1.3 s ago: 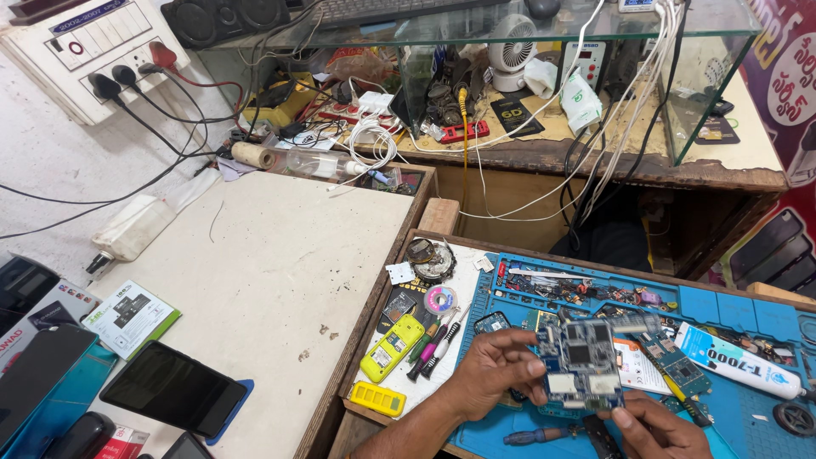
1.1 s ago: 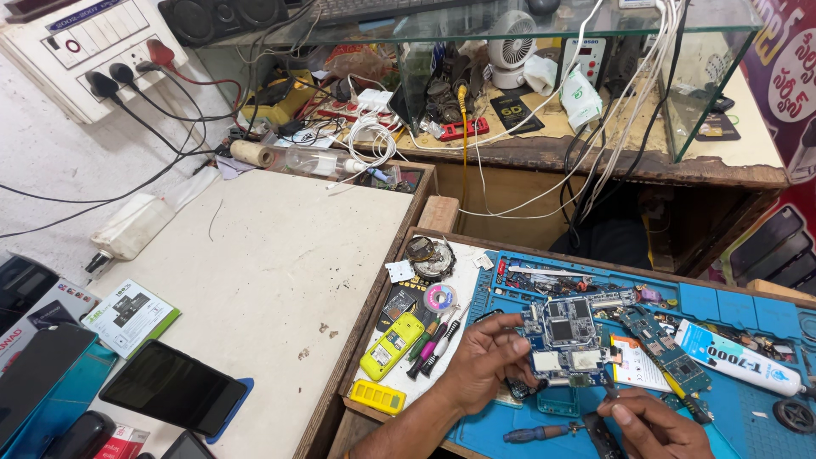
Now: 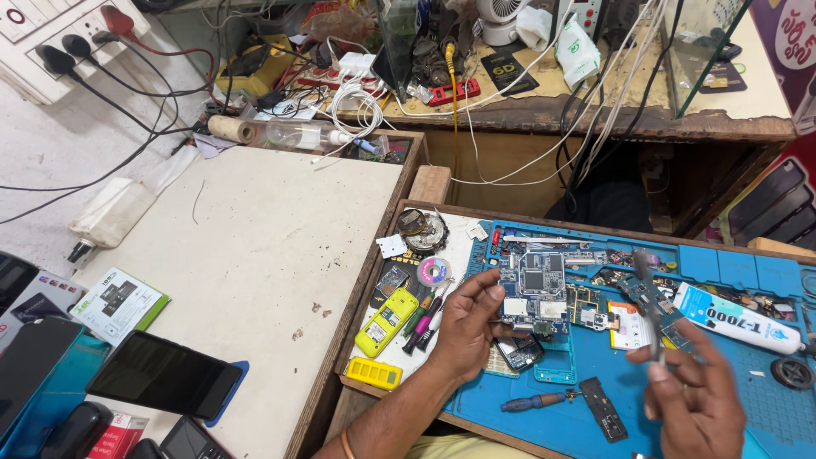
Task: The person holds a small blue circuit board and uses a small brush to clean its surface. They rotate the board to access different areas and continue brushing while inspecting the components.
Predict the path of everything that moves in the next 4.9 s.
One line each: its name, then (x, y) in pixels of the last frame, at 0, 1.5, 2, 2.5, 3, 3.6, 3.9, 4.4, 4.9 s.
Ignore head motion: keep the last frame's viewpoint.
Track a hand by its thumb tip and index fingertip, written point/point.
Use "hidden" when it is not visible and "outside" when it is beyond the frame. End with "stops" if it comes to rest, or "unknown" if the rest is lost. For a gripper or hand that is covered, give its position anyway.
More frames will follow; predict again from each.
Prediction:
small blue circuit board: (537, 287) (557, 305) (547, 296) (559, 312) (548, 297) (564, 321) (555, 306) (540, 292) (566, 326)
small dark cleaning brush: (654, 321) (603, 349) (587, 354) (597, 350) (575, 363) (606, 345) (587, 354) (575, 360) (604, 343)
left hand: (496, 290)/(507, 276) (511, 302)/(522, 286) (507, 296)/(513, 276) (520, 310)/(530, 293) (510, 300)/(518, 284) (524, 316)/(535, 300) (516, 306)/(527, 290) (503, 296)/(513, 279) (526, 321)/(538, 305)
right hand: (655, 366)/(670, 330) (617, 376)/(615, 347) (600, 378)/(600, 355) (609, 370)/(610, 353) (591, 383)/(591, 362) (620, 371)/(621, 350) (604, 376)/(601, 356) (593, 380)/(593, 359) (620, 364)/(620, 343)

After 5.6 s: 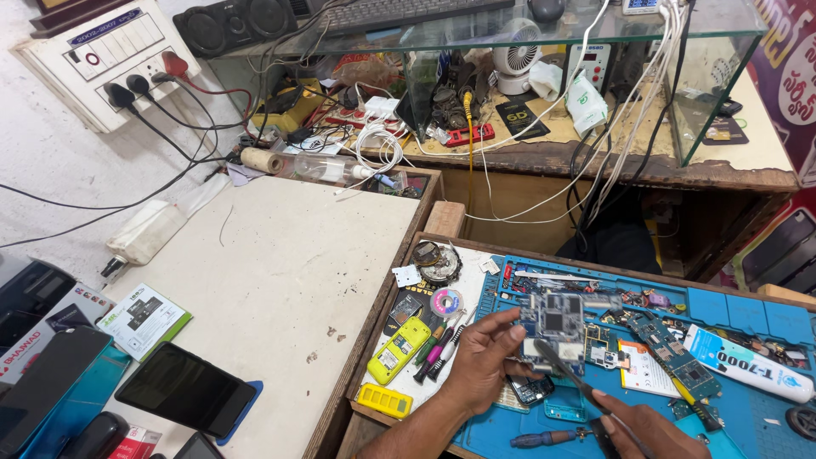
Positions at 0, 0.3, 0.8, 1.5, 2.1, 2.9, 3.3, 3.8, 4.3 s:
small blue circuit board: (555, 328) (574, 354) (574, 357) (544, 312) (588, 366) (536, 302) (564, 335) (587, 366) (563, 328)
small dark cleaning brush: (587, 393) (606, 384) (623, 377) (586, 394) (611, 381) (582, 395) (598, 388) (603, 389) (607, 377)
left hand: (520, 329)/(529, 313) (535, 348)/(546, 333) (536, 354)/(548, 337) (509, 320)/(516, 302) (551, 370)/(559, 353) (505, 318)/(507, 301) (534, 347)/(537, 323) (548, 368)/(557, 347) (525, 335)/(525, 319)
right hand: (604, 421)/(598, 389) (620, 403)/(622, 381) (635, 405)/(637, 380) (600, 420)/(597, 392) (622, 405)/(624, 383) (596, 421)/(592, 391) (609, 413)/(607, 386) (613, 413)/(614, 390) (620, 405)/(619, 382)

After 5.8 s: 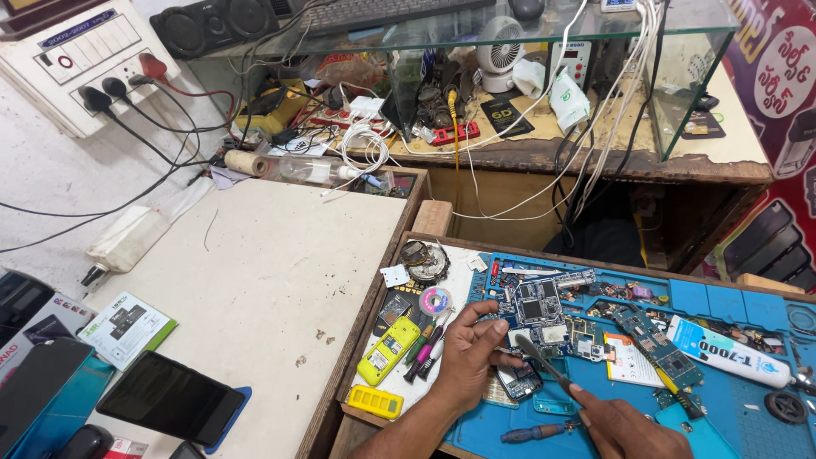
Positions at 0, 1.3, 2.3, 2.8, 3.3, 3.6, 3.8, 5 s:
small blue circuit board: (538, 312) (554, 333) (520, 336) (527, 342) (538, 356) (544, 380) (527, 355) (499, 317)
small dark cleaning brush: (567, 386) (600, 371) (576, 388) (578, 381) (565, 404) (579, 393) (564, 404) (562, 383)
left hand: (502, 324)/(501, 308) (517, 336)/(519, 321) (517, 373)/(509, 293) (530, 387)/(530, 306) (536, 402)/(541, 322) (536, 417)/(553, 348) (518, 385)/(531, 319) (488, 327)/(507, 291)
right hand: (579, 416)/(575, 380) (612, 398)/(612, 375) (592, 414)/(590, 389) (596, 416)/(591, 385) (582, 429)/(575, 392) (595, 418)/(591, 385) (579, 430)/(572, 391) (580, 419)/(578, 381)

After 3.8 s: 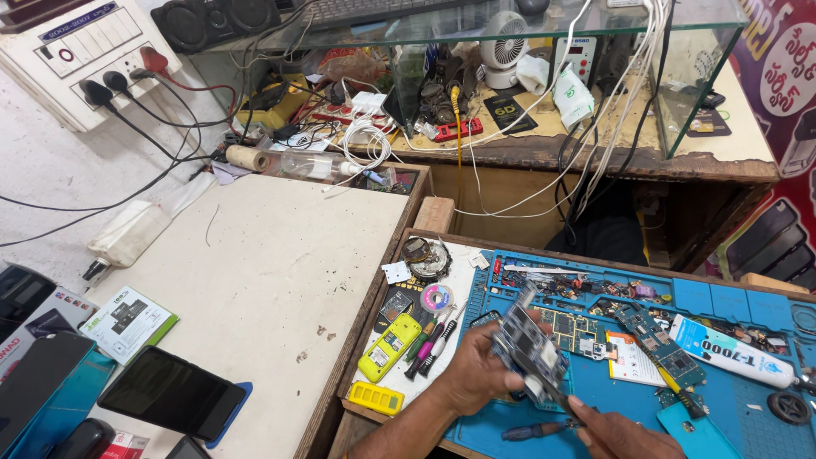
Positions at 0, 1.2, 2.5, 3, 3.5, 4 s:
small blue circuit board: (529, 353) (501, 314) (542, 363) (523, 335) (550, 374) (544, 362)
small dark cleaning brush: (565, 402) (563, 381) (575, 383) (563, 398) (587, 376) (615, 357)
left hand: (520, 383)/(534, 317) (490, 325)/(509, 288) (520, 377)/(558, 344) (513, 357)/(535, 301) (545, 413)/(565, 353) (519, 382)/(563, 344)
right hand: (579, 428)/(573, 389) (581, 418)/(579, 379) (586, 415)/(590, 384) (571, 429)/(571, 390) (590, 411)/(596, 374) (622, 395)/(628, 358)

